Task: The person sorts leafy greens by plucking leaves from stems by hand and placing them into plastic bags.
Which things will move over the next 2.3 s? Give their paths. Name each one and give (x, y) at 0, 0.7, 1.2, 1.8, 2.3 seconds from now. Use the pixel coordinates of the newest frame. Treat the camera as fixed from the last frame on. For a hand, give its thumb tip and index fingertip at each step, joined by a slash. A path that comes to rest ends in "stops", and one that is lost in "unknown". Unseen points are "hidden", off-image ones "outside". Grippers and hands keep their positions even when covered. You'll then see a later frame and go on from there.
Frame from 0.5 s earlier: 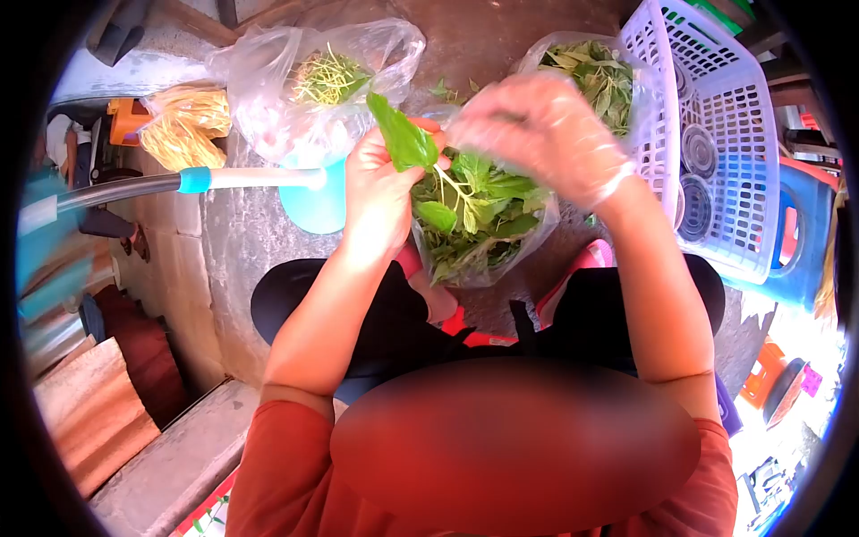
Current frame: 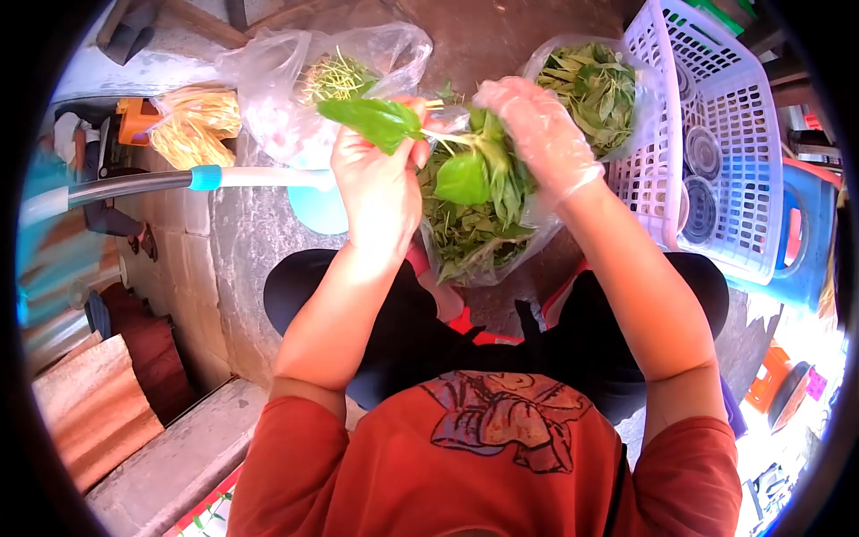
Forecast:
leafy green sprig: (476, 161) (481, 172) (465, 188) (473, 185) (546, 96)
left hand: (419, 116)/(412, 106) (401, 98)/(395, 94) (419, 106)/(414, 99) (445, 148)/(447, 132) (426, 132)/(428, 131)
right hand: (486, 100)/(477, 112) (471, 122)/(463, 126) (465, 133)/(460, 135) (456, 141)/(453, 149) (558, 48)/(544, 57)

